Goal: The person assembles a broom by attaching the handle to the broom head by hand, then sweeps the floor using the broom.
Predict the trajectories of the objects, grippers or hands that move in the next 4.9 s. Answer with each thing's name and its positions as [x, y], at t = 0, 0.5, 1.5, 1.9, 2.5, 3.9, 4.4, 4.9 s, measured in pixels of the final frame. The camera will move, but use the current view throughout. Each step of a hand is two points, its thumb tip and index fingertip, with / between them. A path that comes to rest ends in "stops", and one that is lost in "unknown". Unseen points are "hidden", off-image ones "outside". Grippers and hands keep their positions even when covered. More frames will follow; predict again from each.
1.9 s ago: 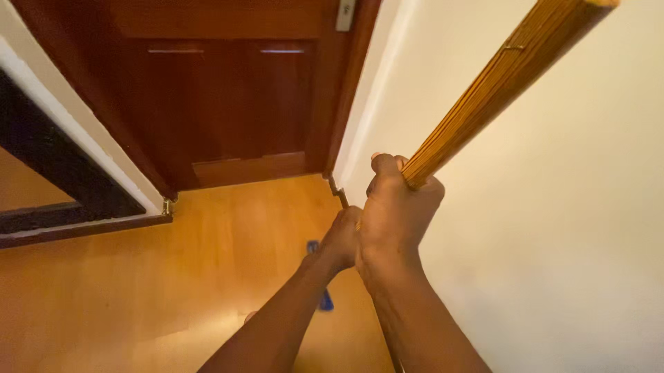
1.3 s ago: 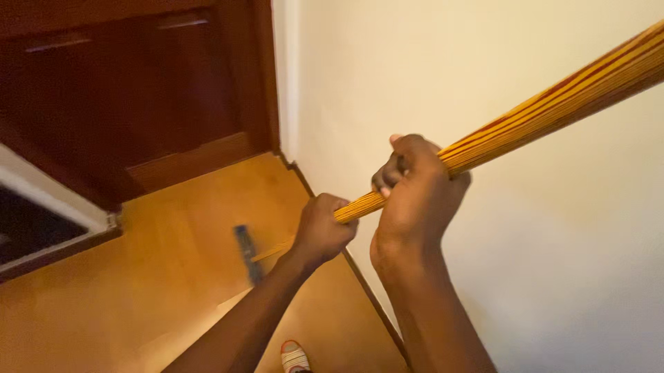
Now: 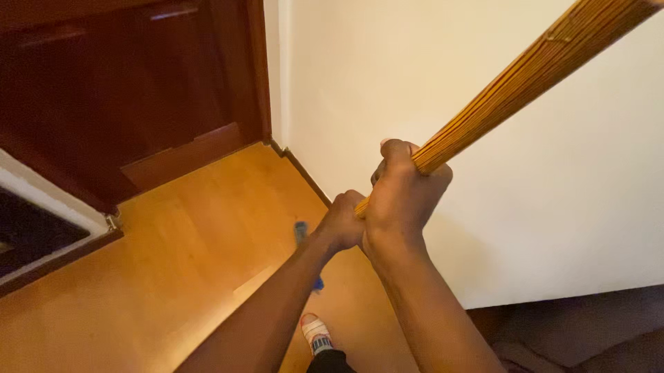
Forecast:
broom with wooden handle and blue head: [361, 208] [340, 215] [497, 294] [406, 262] [337, 239] [343, 172] [278, 236] [277, 211]
left hand: [384, 222]/[367, 225] [350, 221]/[344, 226] [497, 304]/[493, 303] [408, 263]/[399, 274] [353, 240]/[347, 249] [348, 185]/[339, 187] [279, 242]/[276, 245] [285, 219]/[279, 217]
right hand: [391, 142]/[396, 168] [379, 136]/[387, 165] [597, 244]/[598, 263] [484, 206]/[485, 229] [391, 161]/[397, 182] [365, 98]/[378, 116] [308, 174]/[306, 174] [318, 134]/[325, 147]

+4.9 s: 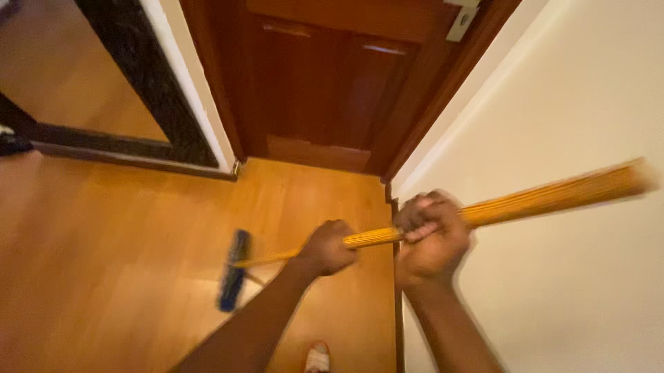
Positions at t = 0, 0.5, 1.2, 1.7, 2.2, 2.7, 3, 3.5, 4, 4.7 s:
broom with wooden handle and blue head: [352, 241] [256, 232] [179, 223] [128, 193] [119, 213] [49, 234] [53, 277] outside outside outside
left hand: [352, 251]/[348, 245] [275, 244]/[271, 247] [200, 237]/[198, 226] [117, 251]/[115, 248] [101, 292]/[95, 288] [114, 318]/[114, 298] [144, 294]/[127, 293] [173, 327]/[81, 360] outside outside
right hand: [434, 203]/[433, 219] [341, 158]/[352, 202] [195, 174]/[221, 210] [212, 138]/[233, 170] [204, 152]/[226, 182] [87, 165]/[144, 195] [79, 196]/[114, 226] outside unknown

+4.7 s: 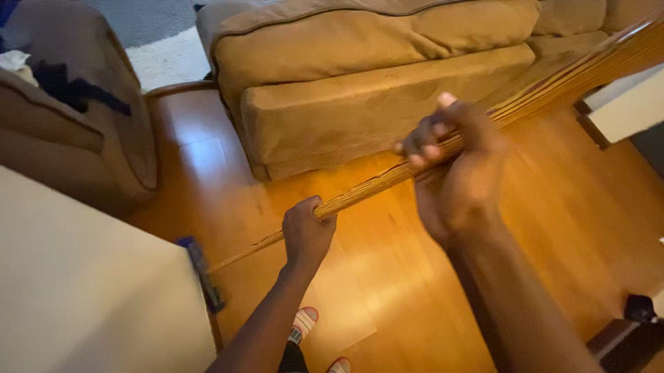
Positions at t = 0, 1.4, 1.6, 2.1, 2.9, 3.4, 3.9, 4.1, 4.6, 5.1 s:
broom with wooden handle and blue head: [326, 209] [377, 212] [343, 218] [369, 196] [296, 219] [321, 221] [328, 208] [343, 204] [297, 228] [277, 228]
left hand: [332, 207]/[321, 217] [387, 207]/[377, 217] [350, 212]/[343, 214] [391, 187]/[381, 193] [312, 210]/[307, 216] [329, 213]/[325, 212] [345, 198]/[338, 200] [372, 188]/[343, 203] [319, 209]/[311, 215] [299, 216]/[291, 222]
right hand: [447, 111]/[447, 137] [473, 123]/[465, 129] [448, 142]/[450, 172] [361, 153]/[397, 195] [346, 157]/[365, 179] [414, 137]/[419, 163] [353, 144]/[378, 184] [399, 116]/[415, 138] [411, 94]/[409, 116] [333, 182]/[345, 208]

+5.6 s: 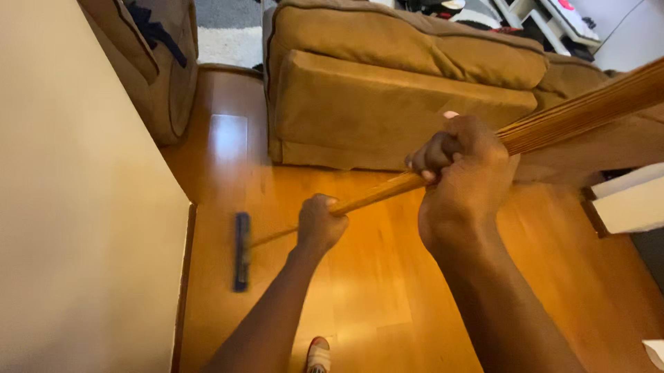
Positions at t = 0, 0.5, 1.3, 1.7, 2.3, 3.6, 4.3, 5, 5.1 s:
broom with wooden handle and blue head: [339, 208] [358, 222] [398, 200] [334, 203] [420, 190] [335, 163] [369, 173] [347, 169] [360, 170]
left hand: [340, 214]/[336, 217] [360, 228]/[359, 231] [392, 215]/[388, 218] [333, 206]/[324, 211] [410, 203]/[400, 208] [342, 179]/[331, 182] [369, 196]/[365, 201] [350, 191]/[347, 196] [367, 196]/[362, 199]
right hand: [453, 120]/[459, 145] [417, 149]/[434, 179] [465, 113]/[480, 143] [452, 136]/[441, 139] [539, 100]/[548, 120] [450, 82]/[445, 112] [448, 65]/[446, 95] [419, 70]/[416, 110] [433, 59]/[425, 100]

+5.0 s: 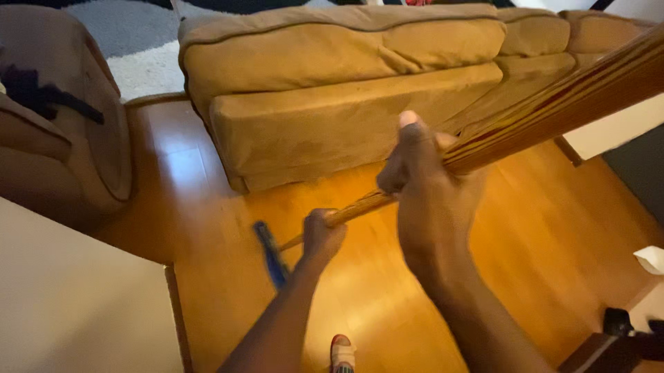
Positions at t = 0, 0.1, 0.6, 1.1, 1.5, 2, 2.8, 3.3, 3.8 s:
broom with wooden handle and blue head: [335, 219] [351, 217] [314, 221] [366, 221] [329, 224] [381, 221] [402, 259] [281, 305] [351, 289]
left hand: [341, 220]/[339, 225] [361, 223]/[357, 226] [318, 218]/[315, 225] [377, 230]/[370, 228] [334, 221]/[328, 226] [388, 222]/[380, 221] [398, 247]/[392, 246] [290, 284]/[288, 285] [356, 274]/[355, 275]
right hand: [412, 120]/[419, 178] [432, 108]/[432, 168] [435, 111]/[433, 144] [402, 109]/[415, 158] [458, 109]/[463, 148] [495, 113]/[501, 153] [511, 173]/[524, 235] [415, 212]/[410, 239] [494, 222]/[507, 254]

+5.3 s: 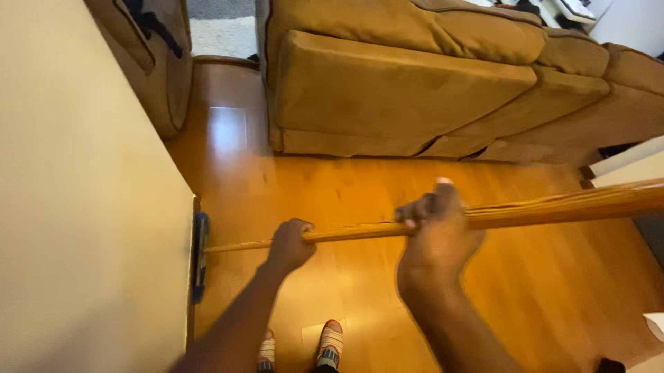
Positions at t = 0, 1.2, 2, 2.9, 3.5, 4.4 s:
broom with wooden handle and blue head: [312, 236] [296, 256] [320, 245] [348, 246] [317, 232] [317, 223]
left hand: [311, 242]/[311, 238] [296, 260]/[295, 246] [331, 242]/[329, 247] [350, 247]/[347, 248] [318, 236]/[312, 233] [321, 225]/[312, 226]
right hand: [443, 180]/[445, 202] [397, 160]/[401, 176] [420, 136]/[423, 167] [458, 152]/[451, 202] [451, 170]/[451, 206] [456, 141]/[453, 169]

